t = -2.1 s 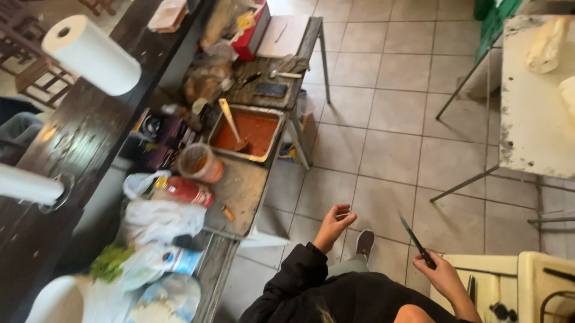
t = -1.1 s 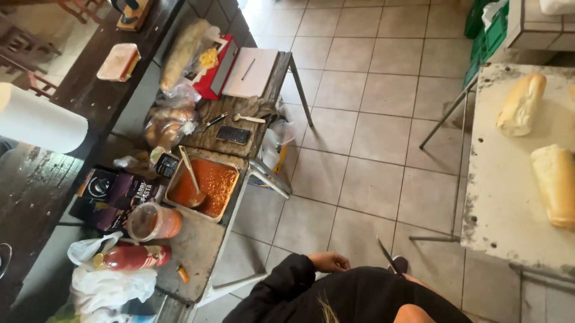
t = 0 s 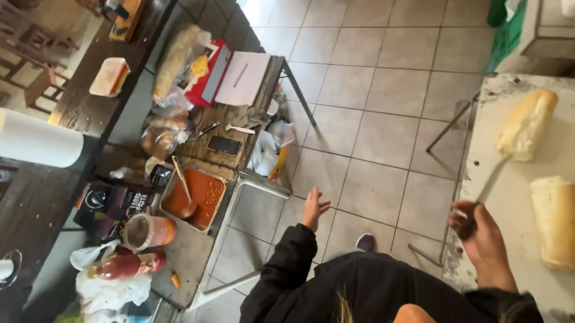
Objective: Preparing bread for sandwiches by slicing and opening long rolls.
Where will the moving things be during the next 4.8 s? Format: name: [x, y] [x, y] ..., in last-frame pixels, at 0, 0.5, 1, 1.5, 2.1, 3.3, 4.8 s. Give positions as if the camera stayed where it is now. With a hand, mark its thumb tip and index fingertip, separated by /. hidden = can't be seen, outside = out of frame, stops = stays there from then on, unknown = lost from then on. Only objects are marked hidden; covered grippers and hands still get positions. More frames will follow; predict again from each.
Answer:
black-handled knife: [483, 193] [475, 226] hidden hidden [517, 210] [555, 223] [527, 236]
long smooth bread roll: [554, 221] [554, 221] [554, 221] [551, 206] [499, 211] [476, 210] [472, 209]
left hand: [318, 192]/[322, 190] [356, 189]/[357, 188] [398, 196]/[398, 195] [437, 220]/[435, 212] [508, 252]/[496, 200] [503, 232]/[526, 197] [519, 228]/[516, 205]
right hand: [477, 208]/[459, 206] [468, 237]/[462, 236] outside [562, 208]/outside [504, 211]/[515, 224] [551, 234]/[555, 228] [527, 246]/[515, 245]

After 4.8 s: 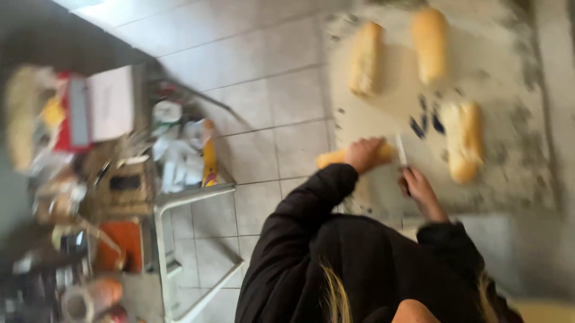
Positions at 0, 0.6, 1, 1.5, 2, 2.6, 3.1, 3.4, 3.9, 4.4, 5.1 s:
black-handled knife: [402, 161] [387, 157] [383, 161] [367, 134] [392, 168] [377, 168] [367, 165] [365, 172] [355, 176] [353, 184] hidden
long smooth bread roll: [357, 156] [358, 153] [357, 152] [358, 154] [382, 145] [386, 138] [386, 139] [387, 140] stops
left hand: [390, 161]/[384, 141] [390, 158]/[388, 137] [387, 156]/[385, 138] [387, 156]/[387, 136] [367, 161]/[365, 135] [367, 158]/[367, 133] [367, 160]/[367, 136] [366, 156]/[367, 135] [364, 159]/[366, 140] [368, 171]/[370, 138] [372, 162]/[372, 135]
right hand: [404, 170]/[397, 172] [393, 159]/[388, 168] [386, 164]/[384, 176] [374, 159]/[373, 170] [393, 168]/[390, 180] [378, 169]/[374, 180] [371, 163]/[369, 176] [367, 176]/[366, 187] [354, 173]/[353, 184] [352, 176]/[352, 181] [351, 180]/[349, 179]

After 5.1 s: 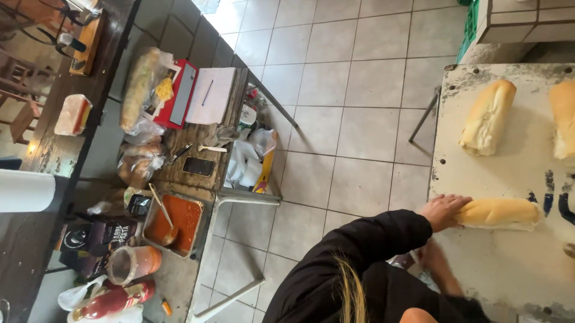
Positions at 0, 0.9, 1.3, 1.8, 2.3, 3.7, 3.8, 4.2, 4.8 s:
black-handled knife: hidden [517, 262] [532, 264] outside [547, 241] outside [562, 198] [530, 159] [557, 203]
long smooth bread roll: [494, 214] [481, 215] [501, 226] [553, 242] [504, 218] [512, 224] stops
bread roll with split crust: [488, 117] [488, 117] [488, 117] [488, 117] [488, 117] [488, 117] [506, 109] [498, 122] [506, 131]
left hand: [462, 228]/[471, 199] [453, 221]/[447, 210] [454, 219]/[456, 219] [510, 260]/[499, 258] [462, 223]/[454, 205] [504, 145]/[496, 109] [503, 145]/[498, 105] [499, 155]/[494, 115] [474, 162]/[511, 139]
right hand: [423, 239]/[420, 237] [490, 267]/[487, 269] [513, 250]/[522, 266] [565, 272]/outside [525, 232]/[544, 233] [568, 213]/[568, 213] [553, 215]/[552, 212] [500, 174]/[530, 165] [549, 198]/[552, 206]

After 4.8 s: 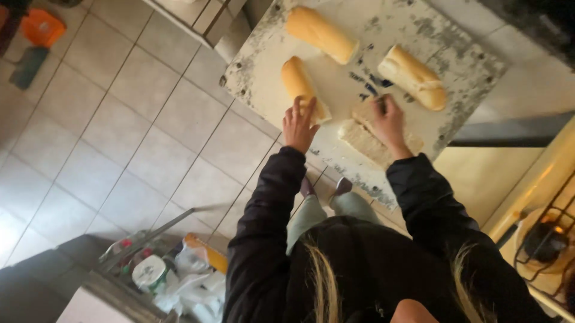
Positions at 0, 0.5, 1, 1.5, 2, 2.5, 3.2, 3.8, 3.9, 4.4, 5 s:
black-handled knife: [377, 99] [428, 72] [390, 117] [344, 173] [358, 172] [377, 153] [390, 176] [368, 165] [371, 171] [382, 172] [376, 173]
bread roll with torn crust: [413, 77] [406, 77] [348, 140] [349, 221] [336, 218] [351, 199] [359, 168] [355, 165] [354, 168] [375, 162] [384, 160]
left hand: [318, 129]/[315, 100] [346, 128]/[332, 112] [349, 146]/[339, 129] [340, 223]/[360, 214] [345, 240]/[324, 208] [358, 210]/[353, 183] [383, 172]/[375, 144] [382, 165]/[373, 144] [380, 164]/[371, 145] [384, 171]/[373, 146] [380, 178]/[371, 158]
right hand: [372, 101]/[378, 102] [410, 90]/[426, 72] [447, 80]/[431, 94] [361, 203]/[346, 183] [358, 189]/[361, 187] [381, 163]/[382, 156] [397, 178]/[393, 186] [375, 168]/[375, 172] [375, 171]/[374, 176] [382, 165]/[380, 176] [384, 172]/[382, 180]

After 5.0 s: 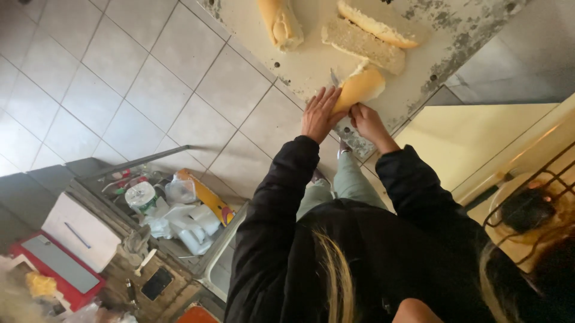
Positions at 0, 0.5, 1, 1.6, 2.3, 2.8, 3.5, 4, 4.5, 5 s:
black-handled knife: [349, 109] [343, 135] [335, 140] [330, 147] [332, 152] [330, 177] [415, 95] outside outside outside
long smooth bread roll: [371, 36] [371, 36] [371, 36] [371, 36] [371, 36] [371, 36] [371, 36] [371, 36] [358, 23] [358, 33]
bread roll with torn crust: [355, 92] [359, 96] [358, 96] [363, 96] [362, 99] [364, 94] [372, 92] [511, 18] outside outside
left hand: [347, 112]/[340, 87] [345, 115]/[339, 92] [345, 118]/[339, 90] [342, 125]/[340, 92] [345, 124]/[342, 93] [347, 126]/[340, 91] [351, 112]/[352, 90] outside outside [397, 43]/[381, 10]
right hand: [357, 108]/[355, 118] [345, 134]/[346, 136] [336, 140]/[334, 145] [330, 146]/[330, 139] [324, 153]/[323, 151] [334, 184]/[336, 186] [387, 108]/[385, 101] [531, 8]/outside outside outside

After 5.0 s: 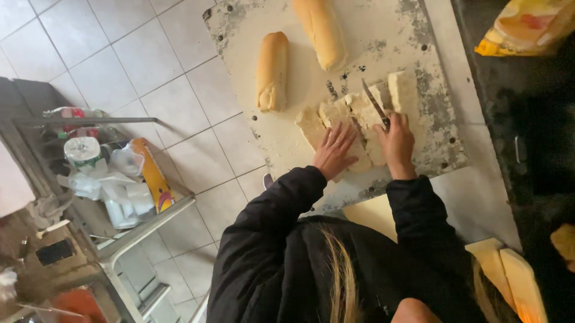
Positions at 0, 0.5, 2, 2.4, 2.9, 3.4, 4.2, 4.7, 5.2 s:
black-handled knife: [376, 107] [345, 116] [282, 130] [274, 123] [269, 119] [276, 93] [265, 102] [258, 107] [259, 92]
long smooth bread roll: [331, 133] [330, 135] [344, 140] stops
bread roll with split crust: [272, 71] [272, 71] [265, 93] [272, 89] [276, 84] [284, 70] [278, 61] [283, 79] [291, 65]
left hand: [353, 158]/[351, 130] [315, 149]/[294, 128] [269, 120]/[283, 92] [277, 119]/[287, 90] [285, 111]/[288, 87] [274, 80]/[264, 55] [276, 79]/[266, 53] [274, 95]/[270, 64] [272, 81]/[280, 47]
right hand: [373, 126]/[384, 115] [338, 145]/[353, 122] [278, 133]/[273, 141] [271, 124]/[269, 137] [268, 117]/[265, 132] [275, 84]/[275, 95] [253, 101]/[257, 110] [256, 97]/[257, 112] [255, 98]/[251, 108]

